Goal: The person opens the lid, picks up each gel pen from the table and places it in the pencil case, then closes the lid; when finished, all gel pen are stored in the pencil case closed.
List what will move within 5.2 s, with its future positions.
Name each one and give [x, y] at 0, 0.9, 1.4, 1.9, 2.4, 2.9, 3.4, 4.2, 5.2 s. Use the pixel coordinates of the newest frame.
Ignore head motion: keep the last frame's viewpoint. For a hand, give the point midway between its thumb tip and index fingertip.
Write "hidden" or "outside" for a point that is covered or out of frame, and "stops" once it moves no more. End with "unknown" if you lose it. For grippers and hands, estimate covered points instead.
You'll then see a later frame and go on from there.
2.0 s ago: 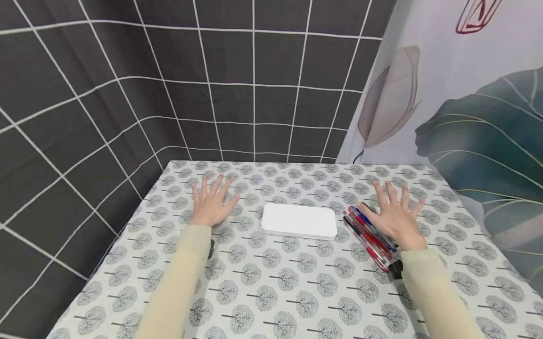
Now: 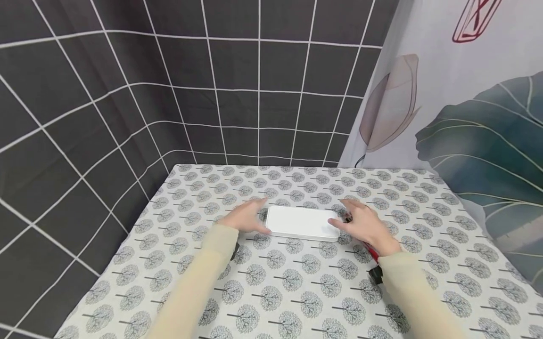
white hinged pencil case: [301, 222] [301, 221] [300, 221] [300, 222] [301, 221] [303, 220] [305, 217] [306, 211] [304, 209]
left hand: [273, 215] [279, 220] stops
right hand: [340, 209] [317, 221] [314, 223] [313, 223] [313, 220] [316, 215] [327, 197] [342, 187] [340, 192]

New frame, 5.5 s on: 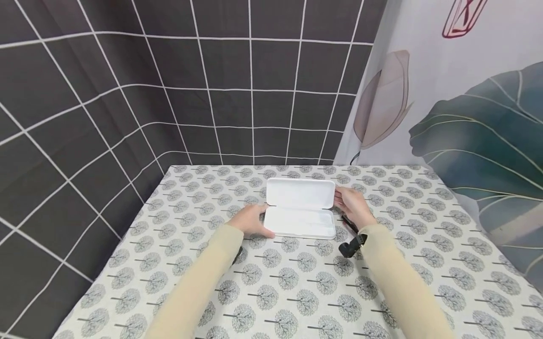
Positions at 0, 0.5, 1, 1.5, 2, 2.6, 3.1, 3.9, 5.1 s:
black gel pen: [376, 222] [376, 222] [376, 222] [376, 222] [376, 222] [375, 223] [376, 221] [369, 212] [339, 212]
right hand: [339, 188] [349, 192] [355, 205] [369, 212] [387, 225] [386, 227] [385, 226] [375, 217] [345, 215]

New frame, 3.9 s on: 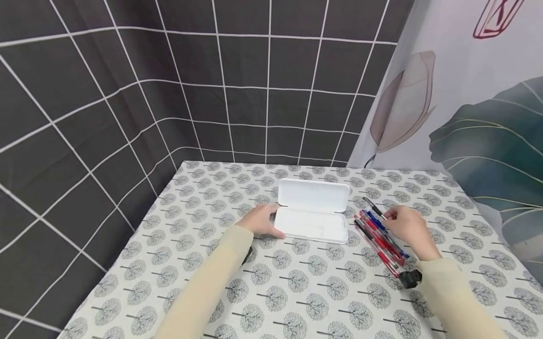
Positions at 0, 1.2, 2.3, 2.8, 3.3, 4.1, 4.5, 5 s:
black gel pen: [384, 218] [353, 216] [328, 219] [321, 221] [314, 223] stops
right hand: [390, 222] [359, 220] [334, 221] [329, 222] [321, 224] [324, 220] [326, 217] [331, 216]

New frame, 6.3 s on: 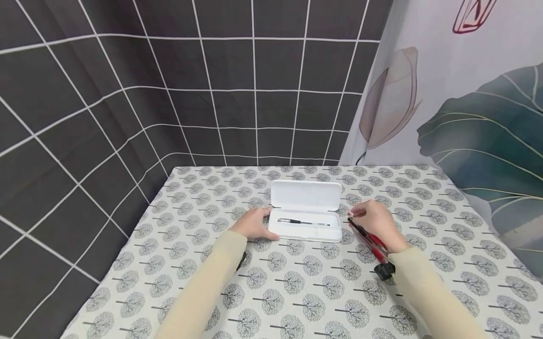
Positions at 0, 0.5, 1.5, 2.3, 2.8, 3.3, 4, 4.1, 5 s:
blue gel pen: [382, 230] [382, 230] [382, 230] [381, 228] [376, 220] [366, 218] [363, 220] [361, 220] [340, 221]
right hand: [357, 217] [372, 221] [388, 231] [385, 229] [380, 221] [368, 219] [365, 223] [363, 223] [343, 222]

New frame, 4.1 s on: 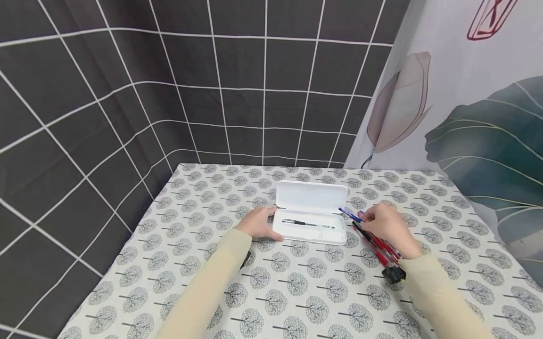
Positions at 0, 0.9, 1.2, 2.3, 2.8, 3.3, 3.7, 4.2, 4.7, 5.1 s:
blue gel pen: [367, 224] [345, 224] [341, 224] [323, 219] [315, 218] [310, 222] stops
right hand: [369, 227] [348, 225] [344, 225] [324, 219] [318, 218] [315, 219] [317, 214] [322, 214] [330, 214] [336, 215]

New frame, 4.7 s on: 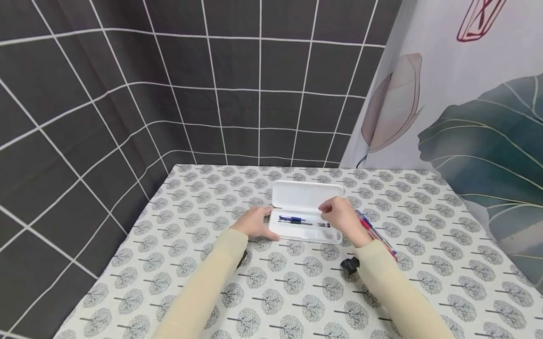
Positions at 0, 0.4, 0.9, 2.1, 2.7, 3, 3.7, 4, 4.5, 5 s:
blue gel pen with clear cap: [377, 232] [377, 232] [377, 232] [377, 232] [377, 232] [377, 232] [376, 232] [375, 231] [371, 224] [368, 223]
right hand: [325, 214] [331, 214] [340, 216] [361, 221] [376, 225] [379, 229] [378, 231] [378, 231] [376, 229] [370, 226]

